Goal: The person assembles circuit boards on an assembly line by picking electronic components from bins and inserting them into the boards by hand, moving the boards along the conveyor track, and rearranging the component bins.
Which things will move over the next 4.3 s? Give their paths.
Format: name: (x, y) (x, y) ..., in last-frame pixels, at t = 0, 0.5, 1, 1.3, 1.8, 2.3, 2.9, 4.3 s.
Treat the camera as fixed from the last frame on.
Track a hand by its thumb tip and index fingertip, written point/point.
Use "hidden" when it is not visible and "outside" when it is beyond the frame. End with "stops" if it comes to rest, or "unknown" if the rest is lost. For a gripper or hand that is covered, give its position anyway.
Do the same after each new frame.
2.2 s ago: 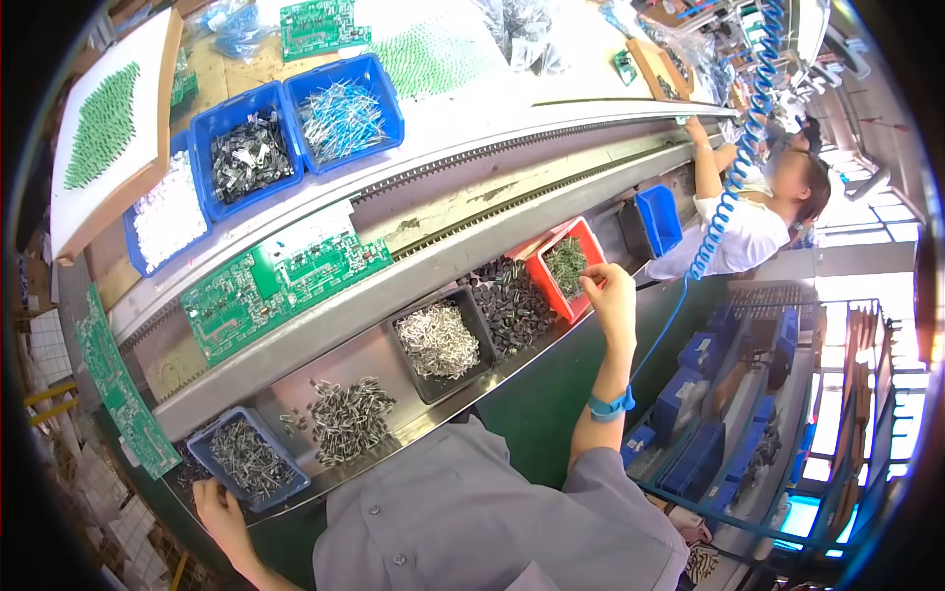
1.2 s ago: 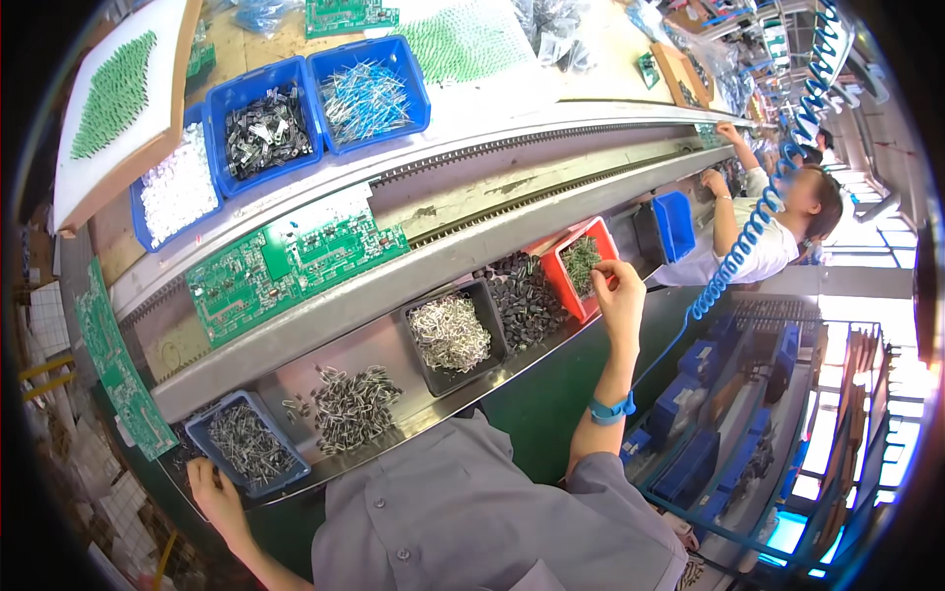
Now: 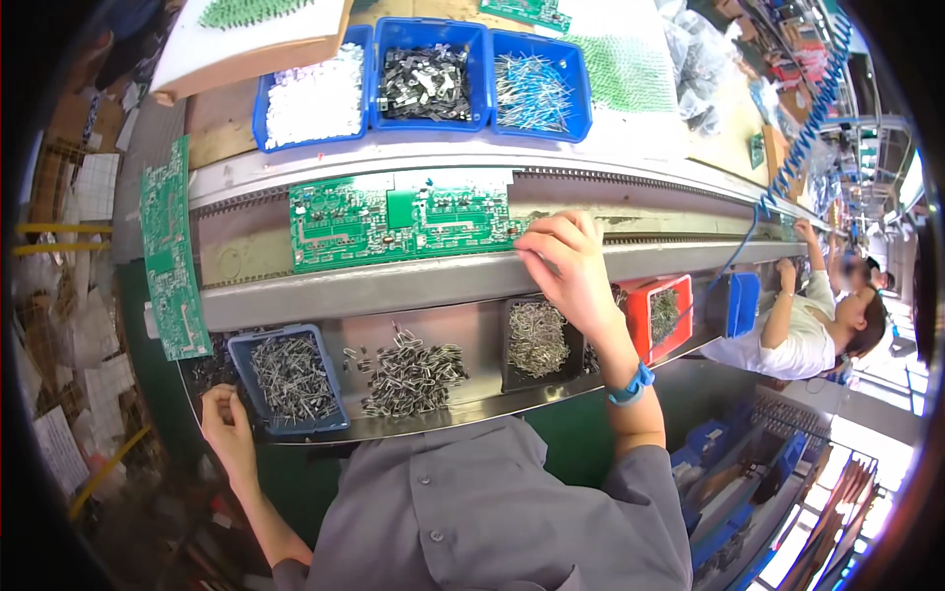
left hand: (230, 396)/(229, 395) (236, 395)/(230, 390) (237, 397)/(233, 389) (239, 401)/(234, 393) (240, 396)/(236, 387) (242, 395)/(238, 386) (307, 347)/(317, 334) (608, 319)/(605, 313)
right hand: (523, 255)/(522, 245) (508, 242)/(502, 234) (508, 244)/(503, 239) (507, 246)/(499, 238) (518, 235)/(510, 222) (705, 301)/(707, 296) (672, 319)/(675, 315) (673, 325)/(674, 318)

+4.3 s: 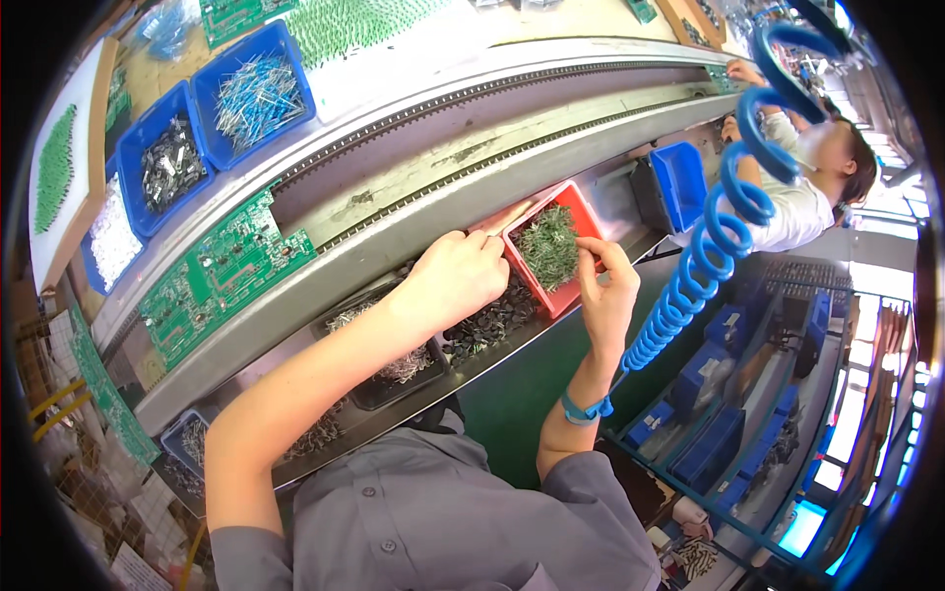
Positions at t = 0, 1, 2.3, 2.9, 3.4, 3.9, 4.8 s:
green circuit board with components: (222, 276) (222, 276) (222, 276) (222, 276) (222, 276) (213, 283) (198, 274)
left hand: (485, 277)/(480, 271) (315, 423)/(315, 413) (237, 388)/(201, 355) (239, 387)/(203, 354) unknown
right hand: (584, 249)/(582, 240) (310, 262)/(297, 254) (222, 310)/(211, 310) (220, 310)/(210, 311) (226, 313)/(211, 312) (228, 327)/(210, 317) (226, 329)/(210, 323)

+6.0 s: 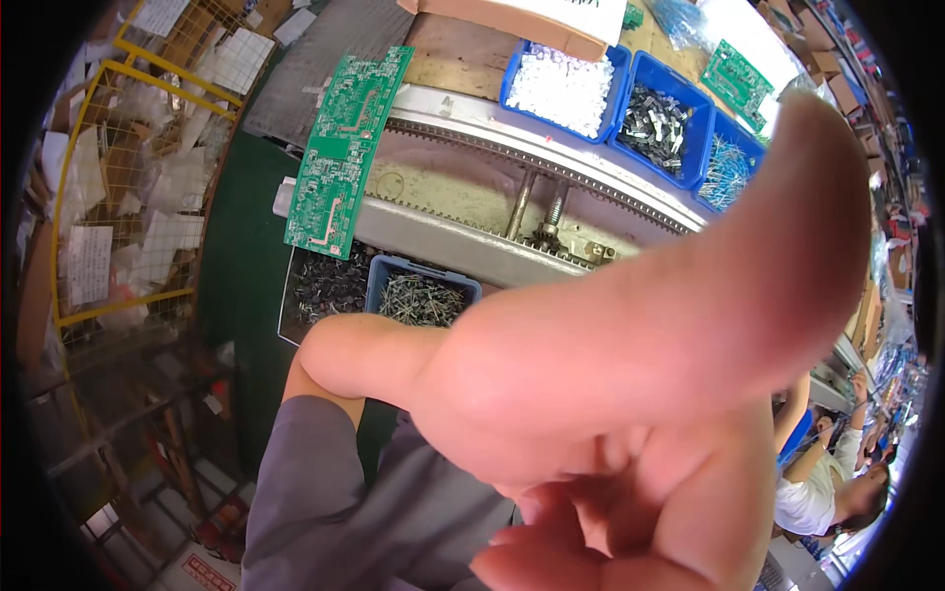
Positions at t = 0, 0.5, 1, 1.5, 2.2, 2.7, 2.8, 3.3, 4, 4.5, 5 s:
bare green circuit board: (340, 148) (340, 148) (337, 129) (351, 102) (582, 234) (583, 226) stops
left hand: (269, 105)/(454, 431) (413, 177)/(422, 168) (340, 170)/(306, 135) (335, 193)/(307, 129) (539, 265)/(586, 225) (543, 257)/(571, 221) (544, 257)/(571, 221) (551, 241)/(574, 213) (571, 97)/(576, 86) (558, 93)/(565, 86) (580, 120)/(579, 112)
right hand: (781, 345)/(772, 337) (707, 365)/(700, 346) (679, 373)/(676, 351) (692, 363)/(690, 347) (656, 288)/(650, 281) (673, 273)/(678, 266) (684, 254)/(689, 246) (600, 96)/(606, 92) (627, 124)/(629, 111) (640, 212)/(638, 203) (616, 219)/(609, 213)

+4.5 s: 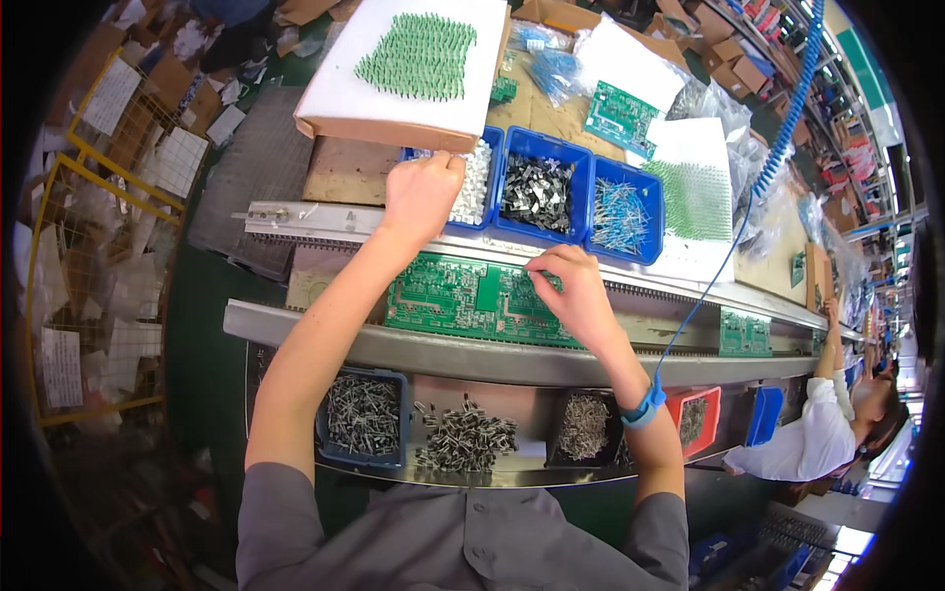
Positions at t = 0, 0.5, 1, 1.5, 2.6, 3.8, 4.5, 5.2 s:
left hand: (441, 184)/(445, 177) (454, 213)/(449, 207) (411, 260)/(408, 250) (389, 276)/(394, 267) (397, 271)/(400, 265) (399, 277)/(401, 268) (423, 254)/(424, 241) (534, 193)/(531, 195)
right hand: (534, 275)/(530, 268) (514, 287)/(507, 283) (514, 289)/(506, 284) (517, 284)/(510, 279) (516, 291)/(513, 283) (556, 215)/(553, 204) (567, 217)/(566, 206) (539, 282)/(537, 274)

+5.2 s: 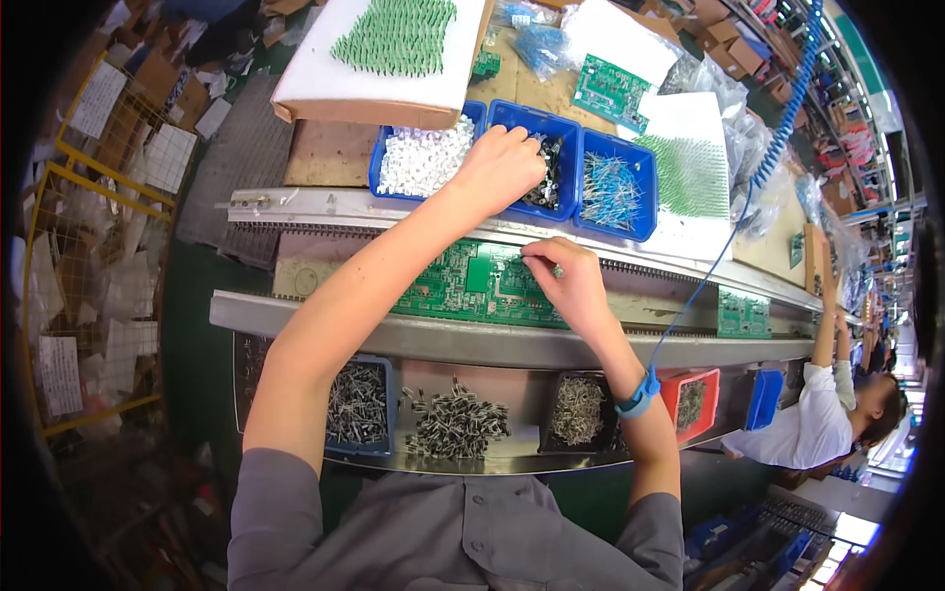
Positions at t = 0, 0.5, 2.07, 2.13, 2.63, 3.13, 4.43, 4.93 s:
left hand: (522, 170)/(519, 171) (529, 161)/(540, 150) (450, 287)/(454, 279) (428, 269)/(431, 261) (386, 244)/(387, 237) (386, 245)/(387, 238) (388, 248)/(391, 240) (390, 250)/(393, 245)
right hand: (529, 261)/(527, 253) (513, 264)/(510, 255) stops

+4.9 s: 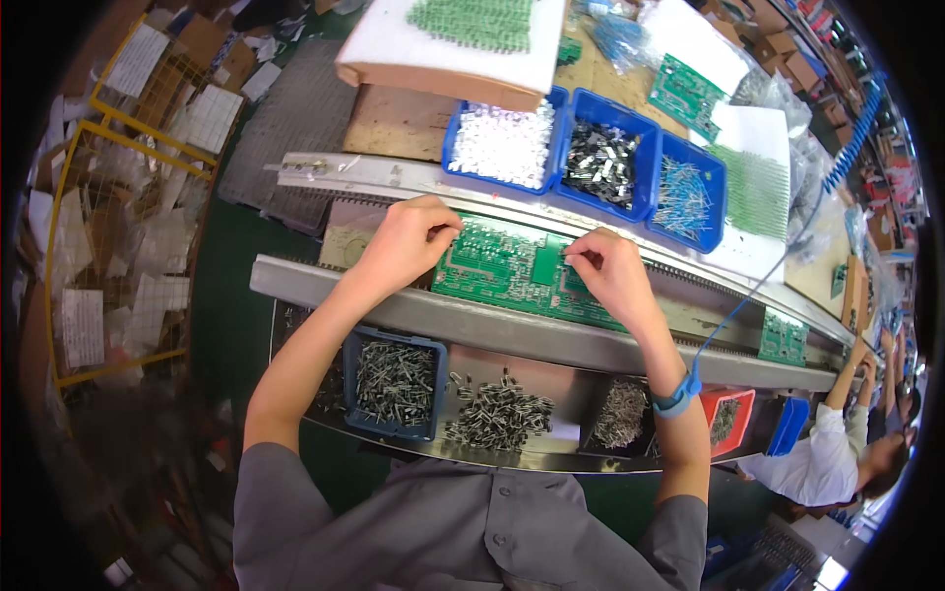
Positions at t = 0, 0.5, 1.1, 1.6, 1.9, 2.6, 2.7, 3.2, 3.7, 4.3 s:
left hand: (450, 230)/(454, 224) (441, 231)/(444, 227) (440, 226)/(440, 218) (487, 232)/(490, 224) (572, 268)/(575, 244) (492, 238)/(496, 223) (477, 232)/(486, 211) (457, 215)/(460, 205) stops
right hand: (572, 257)/(570, 252) (595, 246)/(591, 237) (673, 191)/(672, 183) (714, 182)/(706, 174) (628, 241)/(618, 232) (601, 287)/(599, 276) (597, 289)/(597, 279) (598, 289)/(596, 279) (606, 287)/(602, 277) (627, 277)/(626, 263)

